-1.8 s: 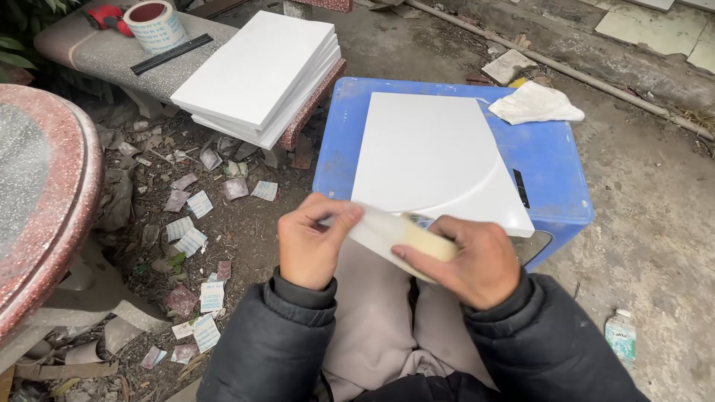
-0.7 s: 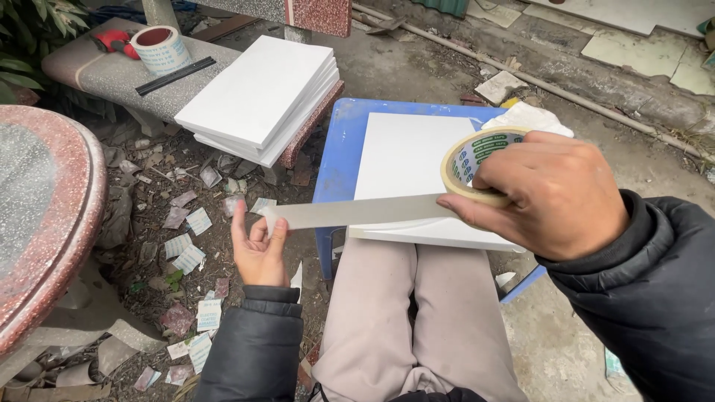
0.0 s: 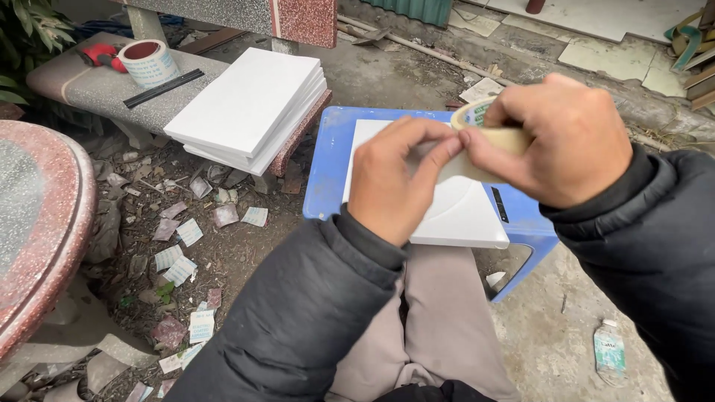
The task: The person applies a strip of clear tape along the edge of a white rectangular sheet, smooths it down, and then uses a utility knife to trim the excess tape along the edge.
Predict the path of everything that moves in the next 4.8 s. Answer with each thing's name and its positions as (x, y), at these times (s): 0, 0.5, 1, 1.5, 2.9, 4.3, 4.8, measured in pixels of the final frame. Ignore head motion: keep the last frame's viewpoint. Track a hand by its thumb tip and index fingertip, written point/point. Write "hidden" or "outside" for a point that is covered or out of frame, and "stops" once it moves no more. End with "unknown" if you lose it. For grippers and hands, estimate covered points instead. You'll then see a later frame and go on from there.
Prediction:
roll of beige masking tape: (492, 136) (574, 102) (534, 188) stops
strip of masking tape: (447, 165) (277, 205) (327, 221) (369, 183) (416, 257) (422, 254) (421, 254)
left hand: (455, 141)/(455, 143) (249, 83)/(250, 80) (334, 198)/(263, 125) (352, 165)/(268, 112) (332, 241)/(327, 243) (337, 242)/(333, 238) (336, 239)/(332, 235)
right hand: (468, 134)/(501, 138) (599, 65)/(601, 88) (514, 203)/(533, 190) (412, 247)/(408, 231) (500, 266)/(502, 261) (509, 257)/(510, 254) (506, 257)/(508, 255)

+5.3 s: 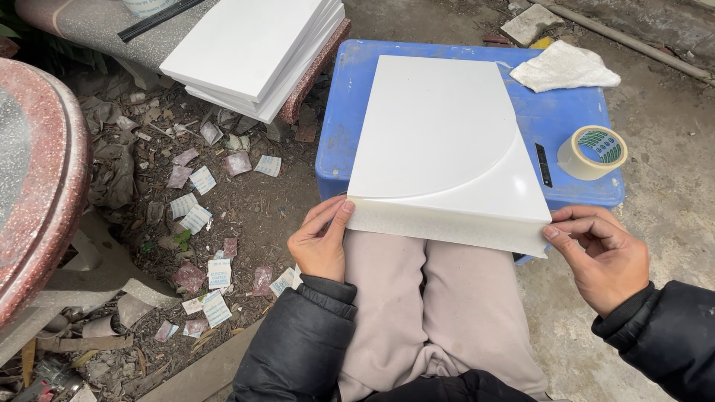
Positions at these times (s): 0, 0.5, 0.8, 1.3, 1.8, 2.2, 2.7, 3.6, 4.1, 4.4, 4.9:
left hand: (350, 204)/(345, 200) (349, 204)/(346, 200) (349, 204)/(346, 200) (349, 203)/(346, 199) (349, 205)/(346, 201) (348, 204)/(346, 202) (349, 204)/(346, 201) (349, 202)/(336, 194) (347, 198)/(343, 192) (347, 212)/(342, 198) (347, 206)/(339, 187)

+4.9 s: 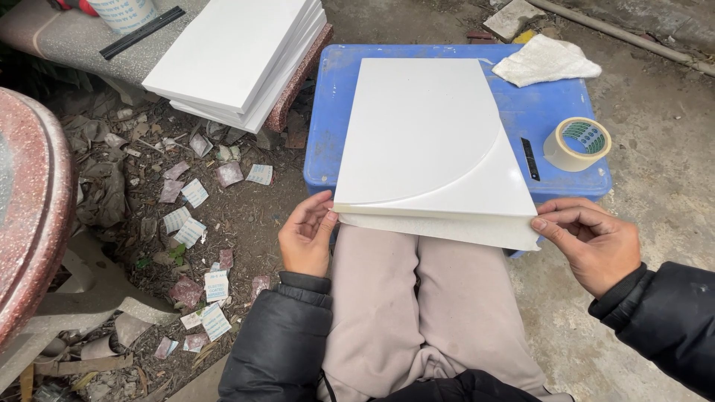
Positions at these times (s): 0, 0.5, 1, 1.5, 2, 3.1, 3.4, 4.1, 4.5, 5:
strip of masking tape: (435, 226) (436, 225) (436, 225) (464, 227) (466, 227) (425, 219) (423, 217) (424, 218) (426, 216) (399, 182)
white rectangular panel with curved groove: (428, 132) (428, 132) (428, 132) (428, 132) (428, 132) (428, 132) (428, 132) (428, 132) (430, 129) (422, 113)
left hand: (337, 213)/(327, 194) (404, 208)/(403, 209) (426, 206)/(423, 210) (454, 209)/(448, 216) (457, 212)/(448, 217) (532, 214)/(526, 211) (535, 217)/(524, 207) (516, 222)/(512, 207) (518, 215)/(511, 203) (507, 188)/(503, 176)
right hand: (537, 224)/(539, 221) (537, 224)/(539, 223) (538, 224)/(541, 222) (539, 226)/(540, 220) (537, 224)/(540, 218) (531, 229)/(541, 199) (521, 239)/(533, 195) (550, 177)/(529, 201) (503, 154)/(496, 179) (495, 131)/(482, 147)

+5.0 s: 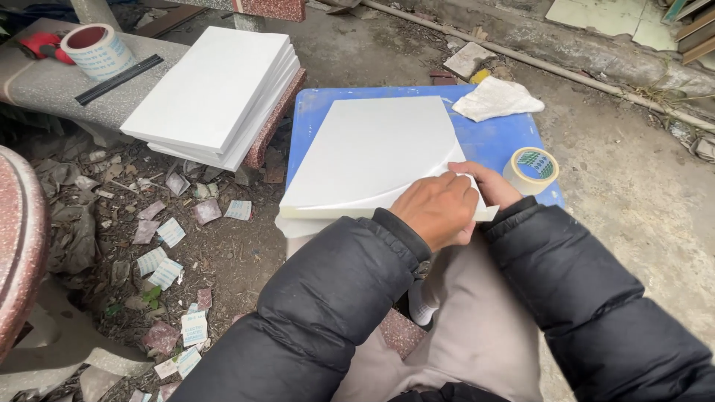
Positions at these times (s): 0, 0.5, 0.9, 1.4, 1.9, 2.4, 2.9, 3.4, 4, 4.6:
strip of masking tape: (369, 214) (380, 230) (386, 235) (391, 230) (398, 230) (401, 215) (395, 228) (395, 226) (395, 231) (366, 231)
white rectangular panel with curved groove: (385, 151) (383, 162) (381, 169) (381, 167) (385, 168) (390, 162) (387, 167) (387, 165) (393, 168) (395, 167)
left hand: (463, 216)/(459, 206) (464, 216)/(463, 224) (301, 234)/(278, 215) (283, 221)/(284, 213) (282, 221)/(289, 210) (288, 209)/(275, 176) (307, 223)/(321, 222) (311, 214)/(296, 179) (353, 261)/(363, 254) (434, 231)/(442, 226)
right hand: (451, 165)/(442, 179) (452, 186)/(431, 189) (440, 176)/(427, 197) (453, 184)/(442, 194) (464, 186)/(452, 190) (472, 175)/(453, 188) (465, 184)/(448, 187) (455, 182)/(445, 191) (465, 185)/(448, 193) (453, 185)/(431, 199)

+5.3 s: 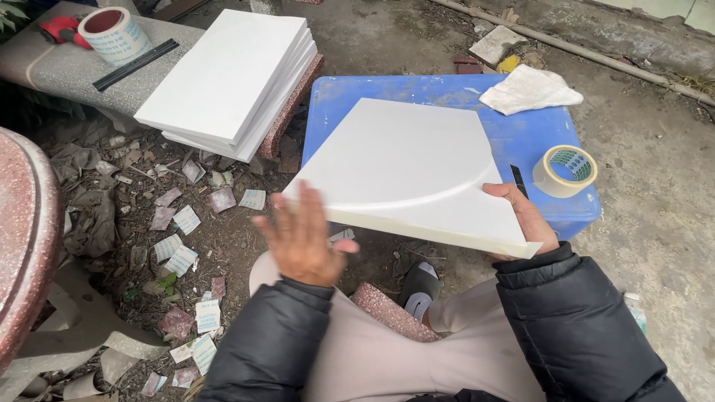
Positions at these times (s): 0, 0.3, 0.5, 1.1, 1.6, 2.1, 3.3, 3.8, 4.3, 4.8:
strip of masking tape: (408, 231) (395, 237) (392, 244) (356, 227) (342, 216) (335, 234) (345, 248) (332, 281) (331, 280) (324, 282)
white rectangular panel with curved groove: (412, 165) (409, 168) (408, 170) (403, 164) (394, 163) (388, 172) (384, 178) (376, 196) (378, 193) (372, 198)
left hand: (360, 252)/(315, 187) (511, 271)/(494, 229) (508, 240)/(514, 233) (475, 276)/(486, 259) (482, 275)/(458, 271) (491, 326)/(446, 252) (324, 199)/(333, 197) (276, 228)/(284, 228) (278, 230)/(288, 227) (434, 325)/(418, 337)
right hand: (479, 182)/(459, 193) (477, 185)/(456, 204) (485, 198)/(478, 216) (462, 193)/(429, 193) (458, 193)/(433, 209) (444, 203)/(418, 192) (453, 205)/(425, 206) (436, 234)/(415, 234) (428, 249)/(411, 244) (419, 252)/(400, 244)

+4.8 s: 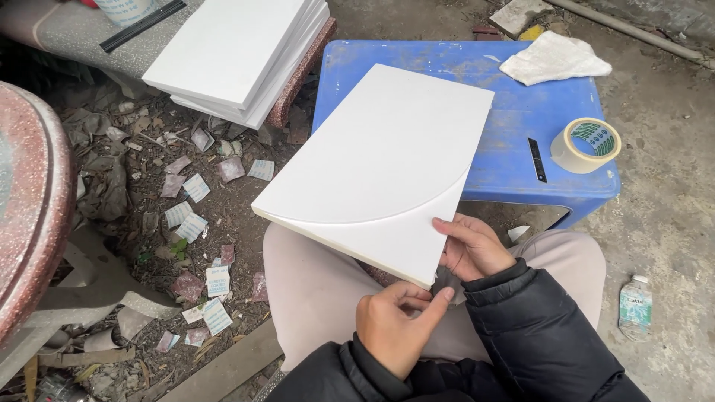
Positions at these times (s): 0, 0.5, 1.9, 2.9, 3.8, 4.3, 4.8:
strip of masking tape: (338, 248) (332, 252) (343, 259) (413, 252) (407, 258) (403, 257) (424, 259)
white rectangular panel with curved groove: (390, 165) (386, 168) (392, 167) (423, 161) (421, 163) (419, 163) (430, 163)
left hand: (448, 293)/(431, 304) (426, 277)/(436, 287) (440, 277)/(434, 299) (390, 238)/(361, 226) (423, 254)/(427, 253) (438, 250)/(430, 261) (360, 248)/(364, 245)
right hand: (435, 222)/(415, 214) (425, 230)/(409, 220) (434, 230)/(419, 222) (497, 212)/(480, 199) (491, 215)/(483, 212) (484, 218)/(485, 218) (504, 215)/(486, 214)

